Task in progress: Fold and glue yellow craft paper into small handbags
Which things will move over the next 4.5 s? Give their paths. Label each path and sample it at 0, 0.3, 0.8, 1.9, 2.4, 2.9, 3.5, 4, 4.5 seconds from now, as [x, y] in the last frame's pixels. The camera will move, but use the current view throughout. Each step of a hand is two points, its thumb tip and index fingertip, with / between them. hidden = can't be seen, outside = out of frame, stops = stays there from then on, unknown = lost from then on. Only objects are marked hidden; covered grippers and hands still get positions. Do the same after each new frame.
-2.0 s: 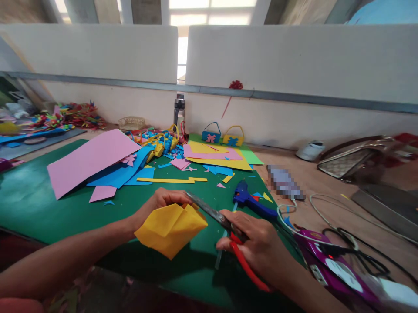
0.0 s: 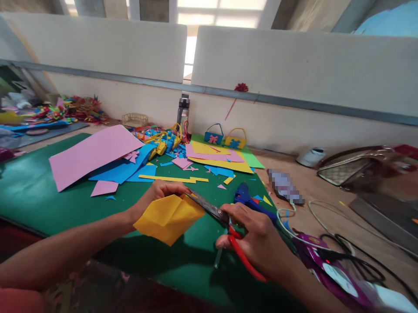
yellow folded craft paper bag: [168, 218] [168, 219] [169, 219] [170, 220] [183, 211] [184, 219] [186, 225] [187, 226] [183, 226]
scissors with red and yellow handles: [227, 221] [228, 220] [227, 220] [227, 224] [205, 180] [197, 182] stops
left hand: [190, 206]/[194, 198] [189, 206]/[192, 198] [190, 210]/[194, 199] [190, 204]/[193, 201] [185, 221]/[189, 218] [188, 209]/[190, 214] [191, 210]/[193, 215] [193, 214]/[190, 224] [193, 220]/[201, 222]
right hand: [214, 237]/[219, 214] [215, 237]/[220, 214] [215, 236]/[220, 212] [216, 237]/[220, 216] [207, 186]/[204, 178] [211, 193]/[208, 196] [207, 224]/[204, 222] [207, 223]/[199, 223] [205, 225]/[198, 218]

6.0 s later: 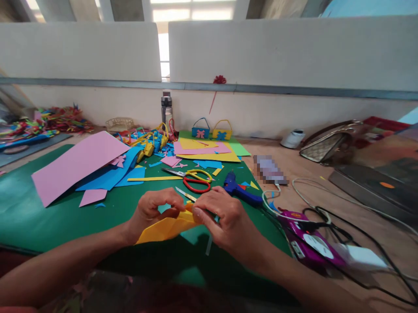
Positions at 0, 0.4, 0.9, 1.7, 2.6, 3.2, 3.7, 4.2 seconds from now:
right hand: [197, 208]/[195, 217] [194, 204]/[193, 207] [196, 203]/[195, 212] [191, 204]/[190, 212] [193, 206]/[196, 220] [194, 205]/[193, 214] [194, 203]/[192, 212] [193, 210]/[187, 209]

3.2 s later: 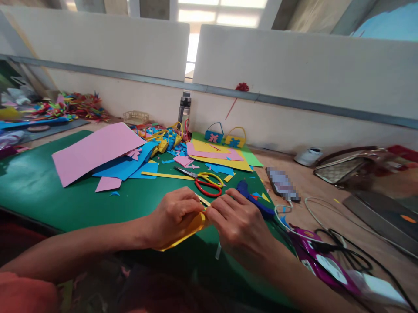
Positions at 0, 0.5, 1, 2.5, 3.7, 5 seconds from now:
yellow folded craft paper bag: [187, 230] [190, 227] [190, 228] [188, 231] [190, 231] [190, 210]
left hand: [203, 211]/[203, 216] [204, 211]/[205, 212] [203, 216]/[201, 218] [199, 212]/[199, 220] [201, 230]/[203, 227] [198, 233]/[192, 232]
right hand: [214, 209]/[210, 218] [214, 208]/[209, 216] [213, 215]/[206, 213] [212, 212]/[208, 223] [216, 230]/[204, 219] [216, 240]/[203, 227]

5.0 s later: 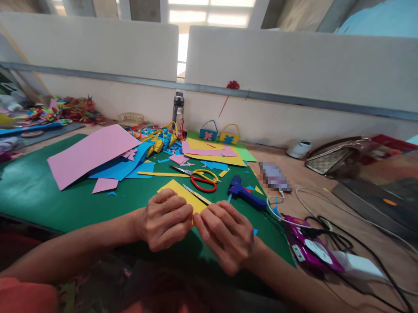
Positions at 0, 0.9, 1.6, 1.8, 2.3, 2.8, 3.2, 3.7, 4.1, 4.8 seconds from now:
yellow folded craft paper bag: [184, 203] [183, 217] [184, 225] [183, 225] [186, 218] [186, 221] [185, 224] [184, 221] [185, 206] [178, 198]
left hand: [191, 223]/[186, 223] [186, 219]/[189, 219] [187, 221]/[191, 225] [189, 218]/[191, 221] [193, 211]/[195, 210] [193, 210]/[195, 211] [195, 215]/[198, 214] [193, 217]/[194, 215] [192, 219]/[190, 217] [186, 216]/[187, 216]
right hand: [208, 229]/[196, 218] [200, 221]/[195, 210] [198, 222]/[195, 215] [200, 222]/[196, 214] [206, 211]/[200, 207] [205, 211]/[198, 210] [204, 212]/[199, 212] [206, 208]/[197, 210] [202, 218]/[196, 216] [212, 193]/[211, 207]

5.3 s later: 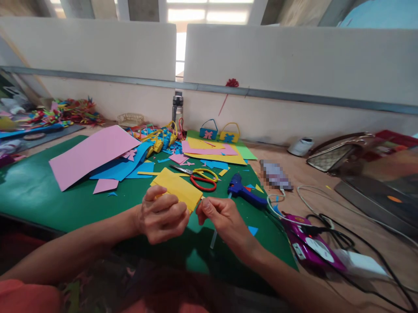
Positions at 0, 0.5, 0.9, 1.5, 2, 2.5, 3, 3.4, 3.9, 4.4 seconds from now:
yellow folded craft paper bag: [177, 192] [186, 216] [185, 220] [180, 217] [178, 217] [181, 221] [183, 219] stops
left hand: [187, 214]/[185, 219] [192, 201]/[190, 209] [196, 206]/[193, 209] [190, 210]/[190, 213] [187, 200]/[189, 203] [188, 201]/[193, 203] [190, 201]/[194, 201] [190, 205]/[191, 210] [192, 214]/[195, 211] [187, 205]/[193, 208]
right hand: [200, 199]/[201, 222] [205, 206]/[199, 207] [202, 207]/[202, 217] [199, 198]/[196, 207] [196, 202]/[195, 209] [197, 206]/[198, 211] [199, 205]/[197, 211] [201, 201]/[196, 213] [202, 202]/[202, 214] [205, 201]/[205, 213]

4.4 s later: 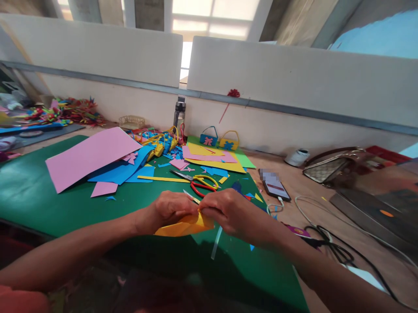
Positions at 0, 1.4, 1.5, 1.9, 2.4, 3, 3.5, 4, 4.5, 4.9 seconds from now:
left hand: [191, 213]/[196, 217] [193, 209]/[194, 213] [193, 204]/[194, 205] [192, 204]/[196, 210] [191, 203]/[197, 209] [192, 204]/[197, 210] [192, 209]/[197, 214] [193, 210]/[194, 215] [192, 206]/[193, 214] [192, 206]/[193, 214]
right hand: [208, 210]/[208, 223] [201, 204]/[198, 211] [200, 203]/[197, 211] [202, 208]/[200, 213] [199, 209]/[197, 212] [203, 210]/[198, 216] [200, 209]/[198, 216] stops

